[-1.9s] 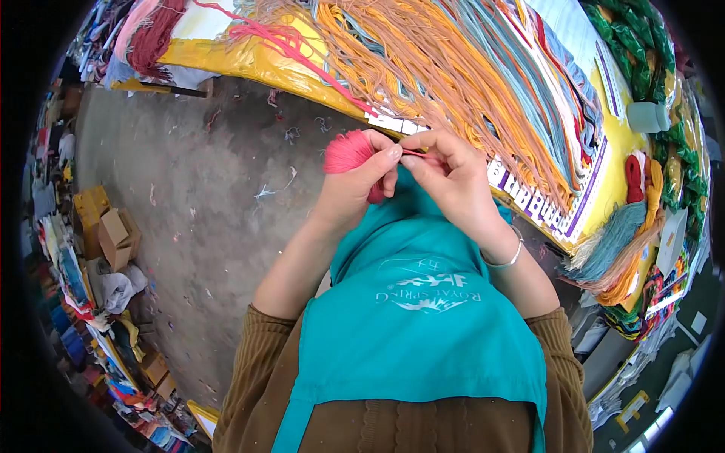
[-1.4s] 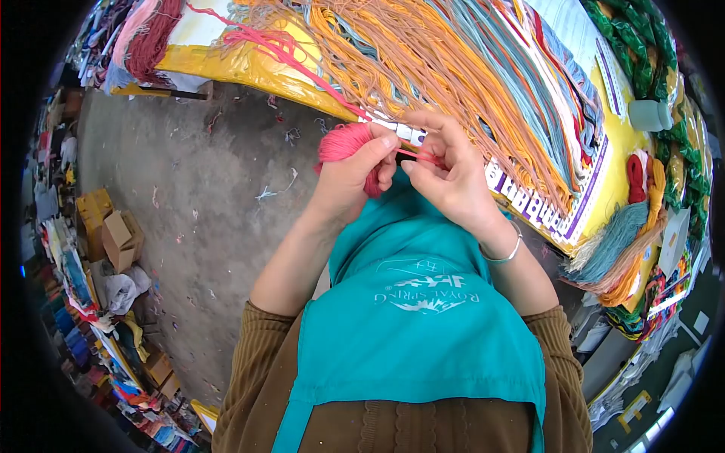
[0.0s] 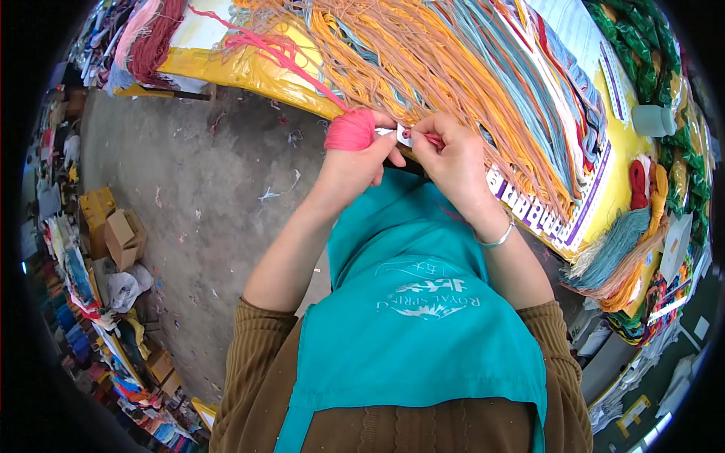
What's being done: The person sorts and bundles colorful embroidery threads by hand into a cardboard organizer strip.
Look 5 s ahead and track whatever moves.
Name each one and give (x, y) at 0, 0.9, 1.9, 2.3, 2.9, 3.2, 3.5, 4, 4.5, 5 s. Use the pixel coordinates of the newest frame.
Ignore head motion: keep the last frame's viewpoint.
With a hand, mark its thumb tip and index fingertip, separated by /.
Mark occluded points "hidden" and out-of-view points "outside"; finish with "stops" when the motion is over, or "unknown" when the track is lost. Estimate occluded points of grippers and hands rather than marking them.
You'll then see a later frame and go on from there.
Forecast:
pink embroidery thread bundle: (350, 130) (340, 113) (260, 93) (238, 63) (339, 161) (327, 144) (330, 141) stops
white cardboard organizer strip: (403, 135) (393, 130) (392, 135) (395, 137) (490, 192) stops
pink thread strand: (434, 140) (389, 130) (331, 70) (286, 74) stops
left hand: (394, 131)/(402, 134) (383, 124)/(388, 133) (240, 22)/(228, 36) (224, 16)/(246, 9) (333, 116)/(388, 106) (360, 136)/(379, 106) (375, 140)/(380, 102) (373, 136)/(378, 102) (376, 137)/(380, 104) (374, 143)/(393, 129)
right hand: (416, 136)/(420, 134) (396, 134)/(413, 128) (415, 130)/(415, 117) (415, 132)/(416, 119) (365, 147)/(363, 142) (400, 144)/(399, 142) (402, 143)/(399, 144) (397, 143)/(395, 142) (399, 143)/(400, 141) (404, 154)/(402, 153)

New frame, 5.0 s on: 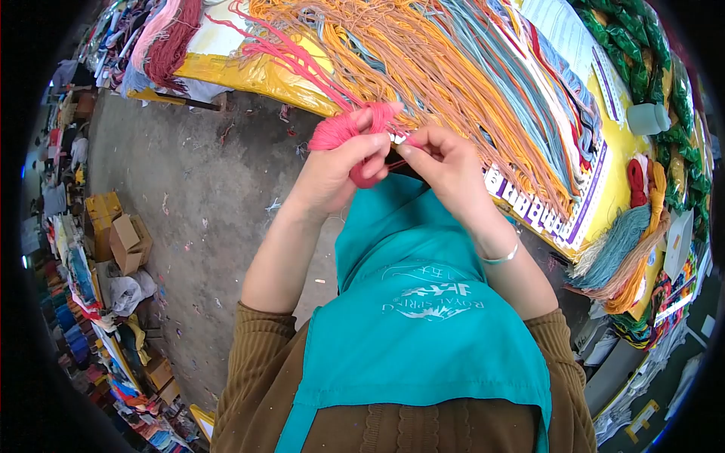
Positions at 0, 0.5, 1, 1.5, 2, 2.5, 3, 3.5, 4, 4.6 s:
pink embroidery thread bundle: (339, 131) (221, 162) (191, 186) (360, 166) (375, 139) (382, 139) (353, 127) (383, 115) (359, 141) (286, 93)
white cardboard organizer strip: (399, 138) (399, 138) (399, 138) (399, 138) (433, 145) (428, 142) (420, 141) (431, 147) (419, 144) (417, 144)
pink thread strand: (397, 162) (493, 210) (501, 234) (430, 176) (456, 148) (451, 150) (401, 135) (427, 127) (393, 122) (352, 94)
left hand: (382, 136)/(399, 126) (170, 149)/(167, 165) (202, 153)/(214, 138) (405, 165)/(410, 167) (423, 143)/(420, 148) (421, 142)/(425, 144) (397, 128)/(399, 136) (424, 130)/(422, 145) (359, 76)/(339, 93) (270, 46)/(300, 36)
right hand: (409, 150)/(407, 149) (629, 230)/(623, 243) (542, 204)/(539, 187) (422, 182)/(421, 164) (442, 144)/(443, 144) (438, 146)/(440, 143) (428, 146)/(435, 140) (427, 119)/(431, 132) (432, 133)/(434, 129) (434, 137)/(432, 131)

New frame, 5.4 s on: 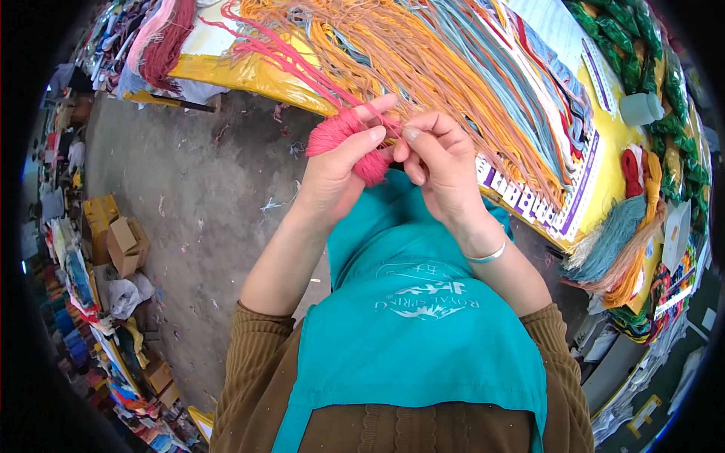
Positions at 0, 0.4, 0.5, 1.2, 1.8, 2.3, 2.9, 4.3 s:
pink embroidery thread bundle: (340, 135) (336, 130) (338, 131) (329, 162) (200, 183) (336, 162) (369, 138) (377, 120)
white cardboard organizer strip: (485, 172) (485, 172) (485, 172) (485, 172) (485, 172) (485, 172) (485, 172) (432, 128)
pink thread strand: (386, 122) (390, 121) (390, 122) (400, 162) (546, 265) (413, 165) (453, 142) (425, 131)
left hand: (370, 127)/(389, 101) (372, 122)/(390, 100) (369, 117)/(394, 103) (327, 111)/(331, 130) (137, 165)/(141, 158) (378, 163)/(394, 155) (410, 139)/(414, 142) (414, 125)/(416, 142)
right hand: (410, 129)/(408, 129) (409, 130)/(406, 128) (406, 131)/(403, 124) (440, 172)/(436, 173) (639, 269)/(640, 262) (420, 179)/(415, 149) (437, 135)/(439, 132) (420, 131)/(431, 128)

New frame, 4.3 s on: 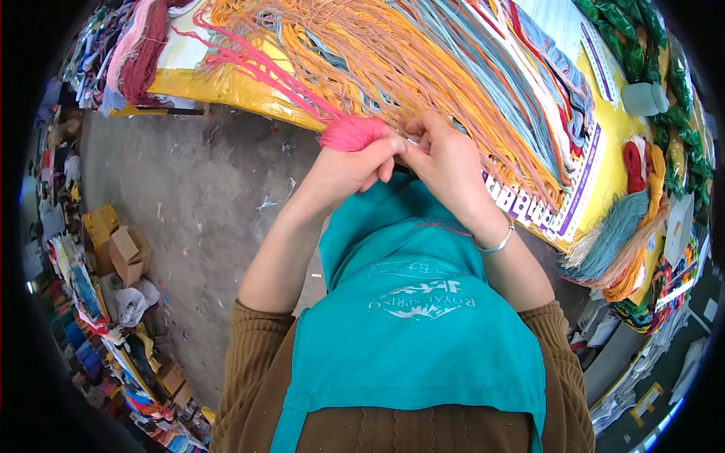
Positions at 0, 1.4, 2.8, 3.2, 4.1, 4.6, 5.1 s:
pink embroidery thread bundle: (353, 134) (269, 138) (317, 156) (317, 151) (295, 158) (189, 201) (342, 182)
white cardboard organizer strip: (412, 142) (394, 148) (480, 191) stops
pink thread strand: (409, 138) (353, 125) hidden hidden hidden hidden hidden
pink thread strand: hidden hidden (373, 143) (378, 140) (431, 167) (562, 256) (408, 185)
left hand: (394, 137)/(398, 154) (240, 93)/(290, 70) (369, 153)/(372, 119) (371, 149)/(371, 117) (290, 136)/(293, 163) (116, 203)/(117, 185) (391, 185)/(403, 176)
right hand: (402, 141)/(415, 135) (403, 142)/(401, 135) (386, 158)/(386, 158) (396, 150)/(393, 151) (496, 162)/(486, 169) (644, 268)/(644, 262) (417, 200)/(410, 172)

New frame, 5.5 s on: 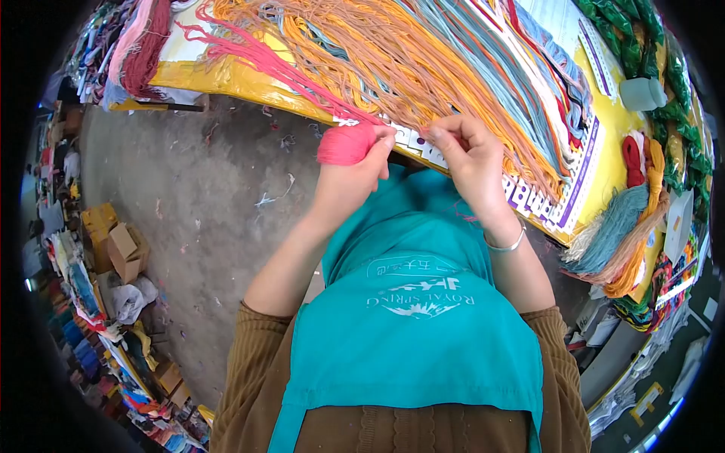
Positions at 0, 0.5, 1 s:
pink embroidery thread bundle: (346, 144) (367, 132) (368, 133)
white cardboard organizer strip: (417, 144) (431, 140) (427, 132)
pink thread strand: (459, 142) (450, 137) (443, 141)
left hand: (394, 141)/(399, 142) (412, 135)/(407, 147) (410, 137)/(417, 141)

